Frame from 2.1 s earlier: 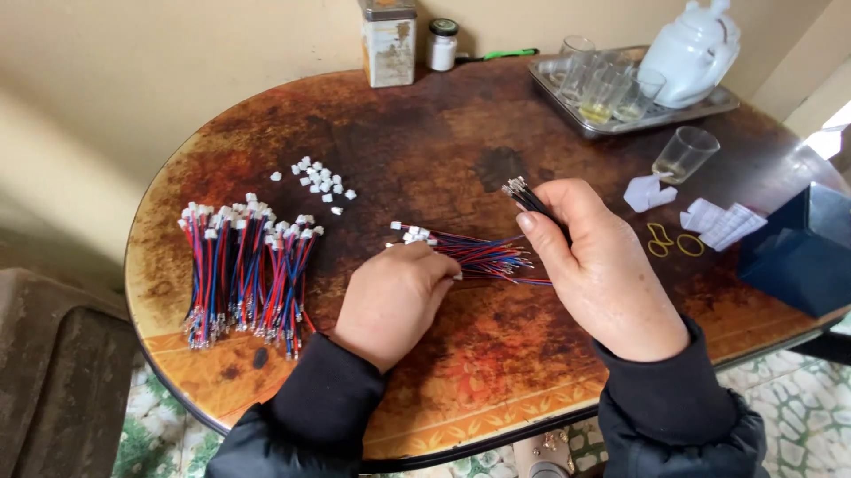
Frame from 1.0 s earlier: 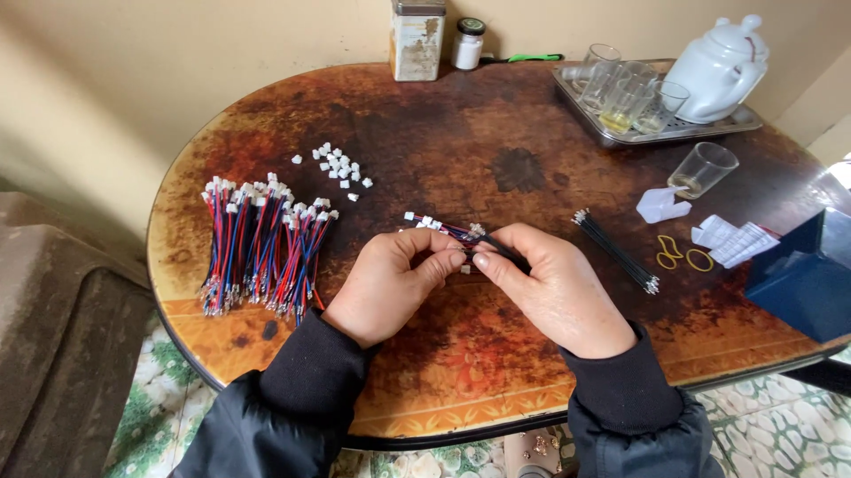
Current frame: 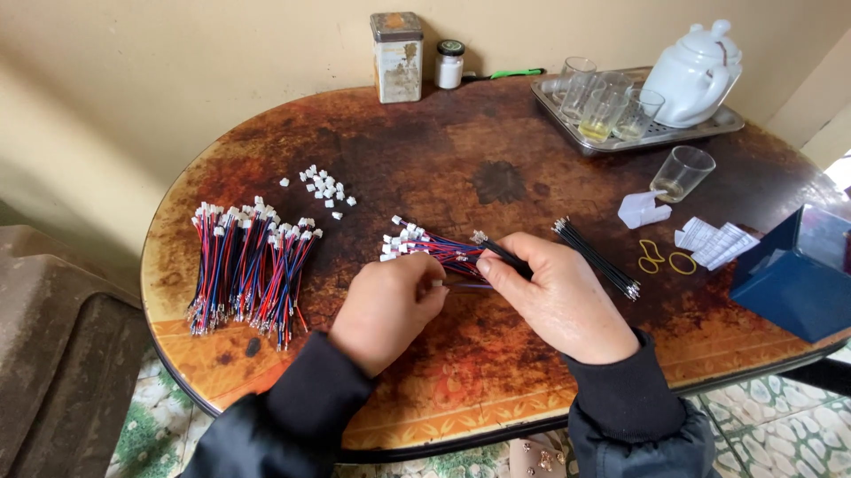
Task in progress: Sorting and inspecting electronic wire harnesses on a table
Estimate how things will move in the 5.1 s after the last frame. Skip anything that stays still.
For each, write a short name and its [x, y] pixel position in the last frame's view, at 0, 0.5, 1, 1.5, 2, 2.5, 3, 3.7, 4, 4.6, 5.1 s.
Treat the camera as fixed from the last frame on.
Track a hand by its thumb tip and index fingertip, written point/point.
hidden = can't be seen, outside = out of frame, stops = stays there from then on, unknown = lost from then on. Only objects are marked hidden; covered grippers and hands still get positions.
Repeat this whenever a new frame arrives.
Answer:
bunch of black wires: [508, 258] [473, 272] [467, 273] [486, 268] [466, 269] [453, 274] [555, 211] [486, 253] [477, 265] [468, 268] [468, 268]
red-blue wire harness with white plug: [479, 287] [437, 296] [444, 310] [426, 285] [422, 286] [417, 287] [455, 333] stops
left hand: [440, 294]/[442, 280] [428, 279]/[432, 280] [422, 275]/[428, 281] [411, 275]/[427, 265] [415, 280]/[427, 273] [418, 283]/[427, 279] [409, 308]/[410, 294] [409, 275]/[402, 266] [417, 278]/[422, 267] [419, 277]/[423, 277] [413, 274]/[420, 270]
right hand: [490, 260]/[485, 266] [454, 282]/[447, 275] [440, 277]/[438, 273] [458, 279]/[463, 278] [448, 277]/[449, 275] [438, 282]/[437, 281] [540, 214]/[521, 219] [461, 258]/[464, 264] [447, 271]/[455, 283] [440, 275]/[436, 272] [443, 273]/[446, 276]

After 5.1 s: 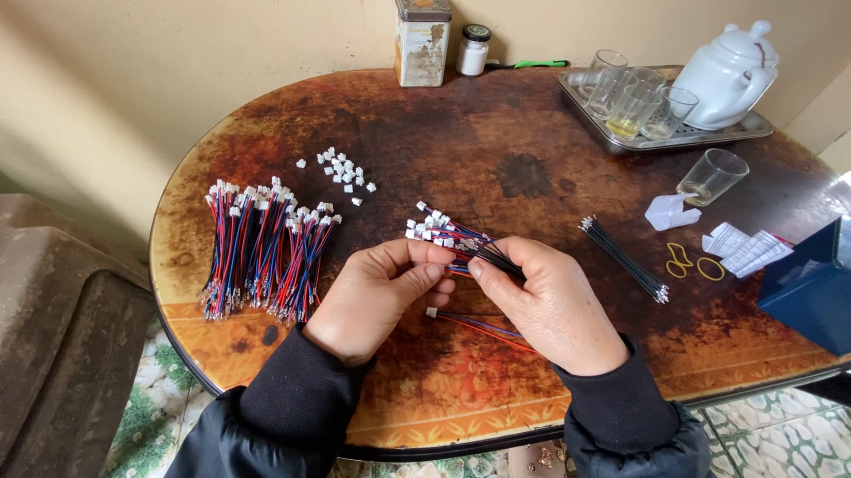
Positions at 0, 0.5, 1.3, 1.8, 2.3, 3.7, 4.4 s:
bunch of black wires: [503, 263] [500, 264] [493, 261] [482, 269] [596, 202] [511, 257] [502, 257]
red-blue wire harness with white plug: [459, 270] [461, 272] [460, 269] [453, 277] [479, 309] stops
left hand: [442, 267]/[449, 262] [442, 268]/[453, 263] [444, 268]/[449, 263] [443, 270]/[451, 269] [406, 252]/[420, 236] [459, 254]/[468, 249] [443, 253]/[454, 249]
right hand: [476, 267]/[477, 270] [475, 268]/[486, 284] [477, 266]/[482, 266] [461, 271]/[461, 280] [585, 208]/[562, 219] [485, 261]/[478, 253] [475, 254]/[472, 257]

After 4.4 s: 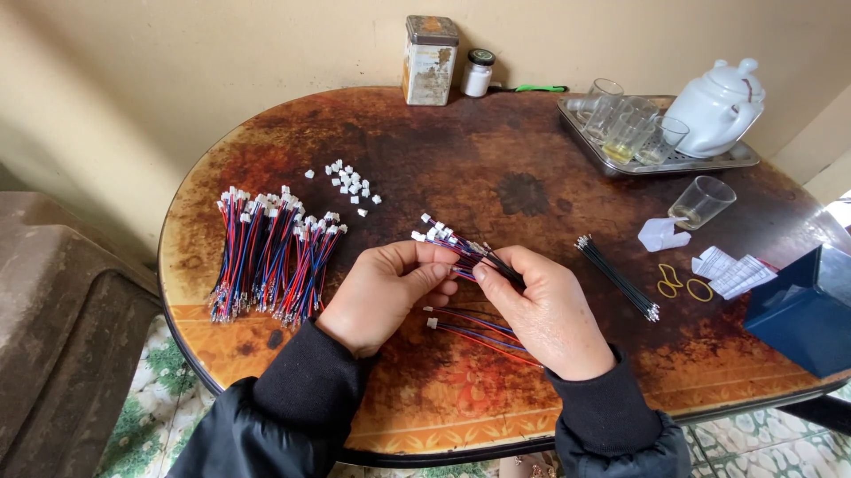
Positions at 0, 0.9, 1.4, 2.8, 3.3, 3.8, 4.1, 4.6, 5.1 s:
bunch of black wires: [504, 271] [498, 270] [486, 275] [510, 309] [515, 267] [489, 228] [494, 232] [514, 218] [513, 218]
red-blue wire harness with white plug: [464, 274] [463, 273] [458, 278] [490, 285] stops
right hand: [479, 267]/[475, 270] [477, 266]/[476, 270] [469, 270]/[468, 273] [493, 306]/[491, 303] [497, 262]/[492, 259] [480, 229]/[478, 226] [487, 235]/[490, 232] [499, 216]/[492, 216] [501, 214]/[495, 212]

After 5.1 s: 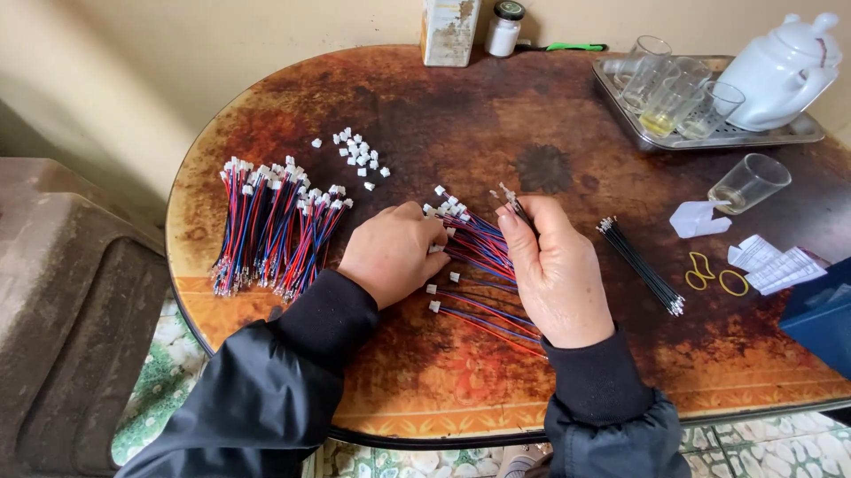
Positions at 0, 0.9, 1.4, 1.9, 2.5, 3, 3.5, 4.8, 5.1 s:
bunch of black wires: [524, 218] [484, 249] [508, 244] [487, 250] [486, 248] [477, 251] [497, 260] [479, 207] [502, 237]
red-blue wire harness with white plug: [476, 263] [437, 257] [466, 287] [439, 264] [437, 259] [436, 260] hidden [458, 282] [458, 282]
left hand: [443, 256]/[437, 246] [455, 270]/[449, 248] [446, 252]/[453, 248] [437, 250]/[448, 237] [432, 248]/[442, 242] [438, 247]/[450, 247] [403, 231]/[415, 227] [431, 256]/[435, 254] [444, 249]/[452, 248]
right hand: [509, 214]/[503, 210] [456, 250]/[454, 247] [477, 243]/[476, 242] [470, 256]/[473, 248] [470, 254]/[471, 245] [457, 248]/[463, 250] [488, 264]/[488, 261] [483, 215]/[484, 221] [479, 239]/[475, 236]

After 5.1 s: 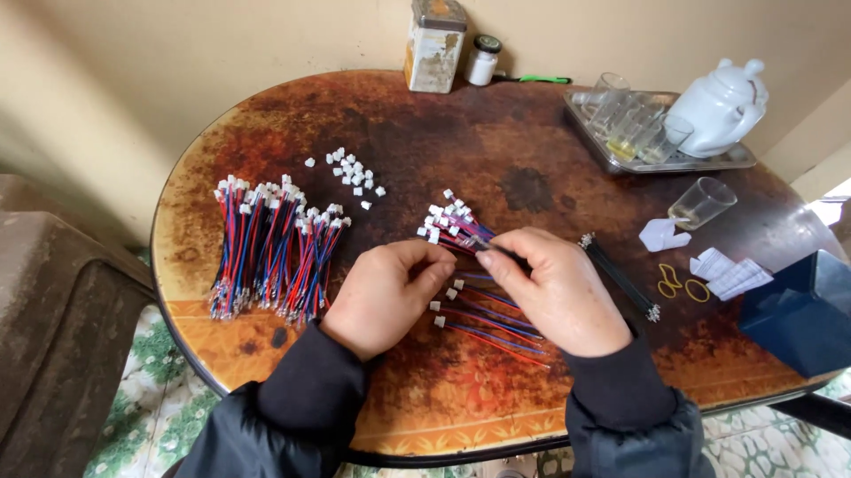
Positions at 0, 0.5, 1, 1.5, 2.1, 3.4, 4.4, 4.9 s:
bunch of black wires: [508, 255] [512, 266] [508, 276] [509, 274] [511, 266] [500, 267] [501, 278] [495, 270]
right hand: [487, 257]/[481, 254] [487, 270]/[477, 263] [484, 275]/[472, 276] [480, 277]/[473, 277] [489, 261]/[490, 260] [480, 266]/[484, 266] [500, 277]/[499, 273] [484, 274]/[486, 266]

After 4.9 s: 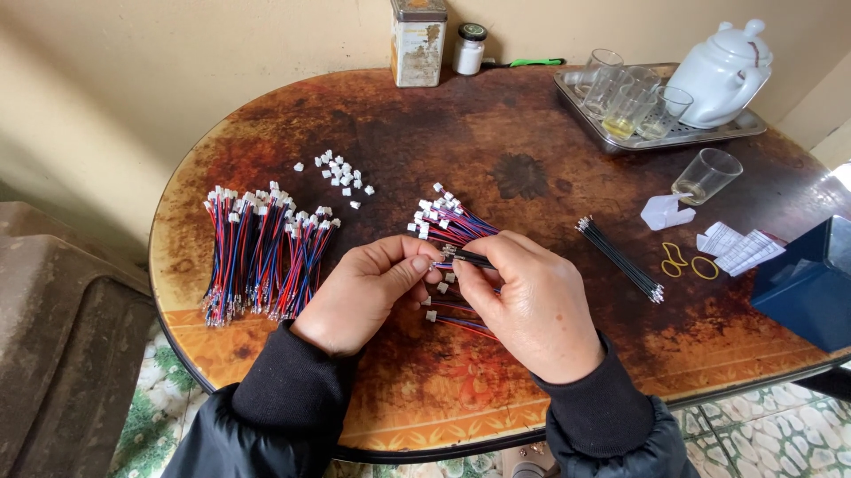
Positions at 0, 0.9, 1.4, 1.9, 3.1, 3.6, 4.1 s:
bunch of black wires: [475, 259] [471, 262] [505, 243] [500, 249] [484, 249] stops
red-blue wire harness with white plug: [445, 267] [444, 268] [491, 298] [491, 298] hidden hidden hidden
left hand: [428, 259]/[440, 263] [429, 258]/[438, 256] [409, 270]/[411, 253] [410, 265]/[414, 255] [429, 258]/[442, 254] stops
right hand: [464, 264]/[466, 256] [459, 261]/[456, 257] [491, 245]/[504, 276] [491, 252]/[487, 255] [462, 255]/[466, 251] stops

